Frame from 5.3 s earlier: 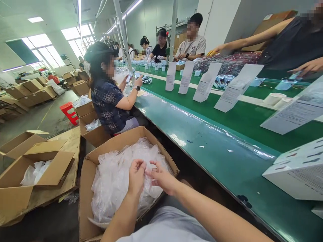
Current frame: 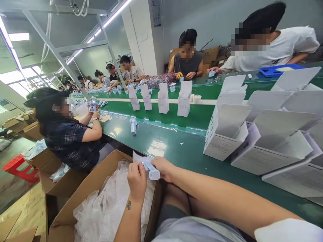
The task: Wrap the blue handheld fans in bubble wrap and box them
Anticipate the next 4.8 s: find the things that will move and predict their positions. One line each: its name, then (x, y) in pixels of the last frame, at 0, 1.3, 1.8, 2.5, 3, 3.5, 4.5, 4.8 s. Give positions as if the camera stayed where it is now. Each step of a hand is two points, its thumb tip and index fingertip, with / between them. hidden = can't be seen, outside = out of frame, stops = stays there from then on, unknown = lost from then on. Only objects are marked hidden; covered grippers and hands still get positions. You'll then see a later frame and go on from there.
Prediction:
white product box: (163, 99) (168, 99) (169, 102) (170, 106) (173, 107) (175, 105) (184, 100) (184, 100)
light blue handheld fan: (150, 169) (151, 88) (163, 88) (171, 89) (176, 86) (173, 94) hidden hidden
light blue handheld fan: (133, 125) (133, 125) (133, 125) (133, 125) (133, 125) (133, 125) (134, 152) (153, 174)
bubble wrap bag: (143, 162) (149, 92) (163, 92) (173, 90) (182, 86) (177, 96) (184, 95) (186, 94)
left hand: (140, 165)/(142, 168) (148, 88)/(143, 85) (158, 88)/(161, 86) (171, 86)/(172, 79) (167, 99)/(167, 86) (169, 99)/(168, 87) (132, 157)/(135, 162) (124, 183)/(120, 183)
right hand: (147, 166)/(147, 164) (170, 91)/(176, 90) unknown

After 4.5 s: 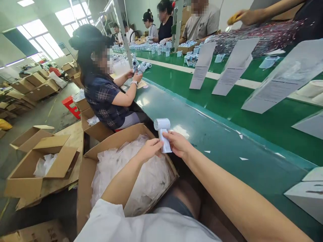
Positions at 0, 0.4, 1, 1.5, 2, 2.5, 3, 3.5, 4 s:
light blue handheld fan: (164, 134) (177, 168) (177, 178) (177, 190) (175, 187) (180, 189) (180, 178) (171, 180) (165, 156)
bubble wrap bag: (297, 72) (306, 72) stops
bubble wrap bag: hidden hidden (139, 152) (148, 161) (147, 158) (153, 166) (158, 151) (162, 166) (167, 158)
left hand: (161, 141)/(161, 145) (140, 155)/(137, 153) (141, 153)/(137, 150) (152, 163)/(155, 163) (156, 164)/(158, 166) (167, 185)/(174, 182) (172, 170)/(174, 170) (163, 171)/(167, 169) (174, 161)/(164, 138)
right hand: (162, 133)/(164, 135) (175, 163)/(174, 162) (174, 174)/(173, 172) (174, 188)/(170, 179) (172, 186)/(168, 178) (176, 183)/(178, 177) (175, 169)/(171, 171) (164, 168)/(168, 174) (169, 140)/(173, 146)

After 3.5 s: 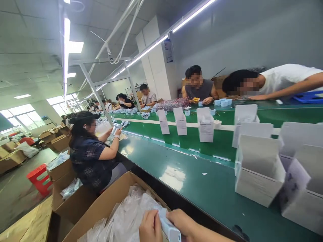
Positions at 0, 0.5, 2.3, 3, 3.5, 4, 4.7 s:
white product box: (180, 122) (180, 122) (179, 132) (183, 132) (188, 128) (186, 126) (196, 124)
white product box: (163, 122) (163, 122) (163, 122) (163, 122) (163, 122) (167, 122) (178, 146)
light blue handheld fan: (167, 225) (151, 192) (171, 118) (181, 119) (188, 121) (185, 120) hidden
bubble wrap bag: (154, 210) (150, 193) (170, 119) (182, 119) (189, 122) (186, 121) hidden
left hand: (156, 214)/(159, 212) (157, 194)/(146, 177) (161, 114)/(160, 114) (179, 111)/(179, 110) (180, 113)/(180, 115) (168, 122)/(169, 122) (180, 162)/(185, 157)
right hand: (156, 210)/(161, 217) (145, 173)/(151, 178) (178, 123)/(176, 115) (181, 129)/(184, 119) (185, 126)/(191, 117) (183, 125)/(188, 115) (160, 134)/(158, 126)

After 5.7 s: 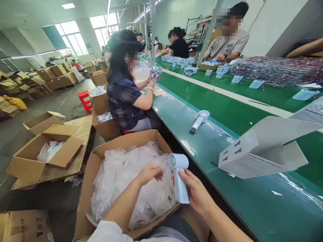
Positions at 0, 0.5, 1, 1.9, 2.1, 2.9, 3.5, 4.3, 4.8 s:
white product box: (260, 151) (260, 151) (260, 151) (260, 151) (260, 151) (260, 151) (264, 157) (267, 155) (282, 102)
light blue handheld fan: (179, 176) (189, 199) (174, 195) (181, 215) (179, 210) (167, 167) (251, 114) (243, 140) (259, 100)
bubble wrap bag: hidden (150, 151) (159, 168) (175, 197) (173, 192) (186, 183) outside (318, 152) (300, 92)
left hand: (164, 167)/(161, 171) (154, 148)/(153, 152) (160, 169)/(162, 169) (171, 198)/(173, 196) (173, 192)/(174, 194) (181, 188)/(171, 163) (294, 98)/(274, 98) (283, 149)/(288, 148) (206, 152)/(198, 155)
right hand: (177, 171)/(175, 170) (191, 193)/(184, 188) (175, 195)/(168, 182) (178, 208)/(182, 201) (176, 202)/(180, 198) (190, 168)/(192, 173) (275, 162)/(280, 130) (262, 163)/(288, 136) (270, 112)/outside

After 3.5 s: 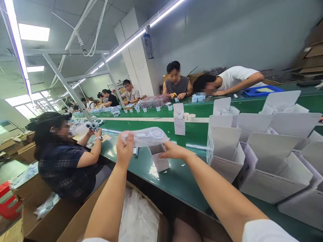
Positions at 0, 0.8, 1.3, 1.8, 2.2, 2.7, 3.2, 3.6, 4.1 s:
white product box: (159, 156) (160, 154) (153, 125) stops
light blue handheld fan: (145, 137) (160, 148) (152, 123) (155, 119) hidden hidden hidden hidden hidden
light blue handheld fan: (136, 151) (136, 151) (136, 151) (136, 151) (135, 148) (146, 199) (164, 215) (143, 230) (147, 217)
bubble wrap bag: (144, 137) (160, 146) (152, 121) (154, 118) (152, 119) hidden hidden hidden hidden
bubble wrap bag: hidden hidden hidden hidden hidden hidden (127, 205) (126, 226) (135, 236)
left hand: (129, 136)/(129, 136) (157, 149)/(159, 147) (136, 174)/(137, 179) (135, 166)/(135, 169) (138, 152)/(138, 156) (125, 219)/(126, 221) (126, 209)/(126, 217) (128, 220)/(123, 221) (131, 227)/(132, 233)
right hand: (160, 157)/(153, 140) (161, 160)/(158, 141) (154, 131)/(158, 114) (155, 125)/(159, 113) (146, 138)/(149, 136) (139, 203)/(145, 202) (159, 213)/(159, 211) (141, 231)/(138, 230) (146, 218)/(142, 216)

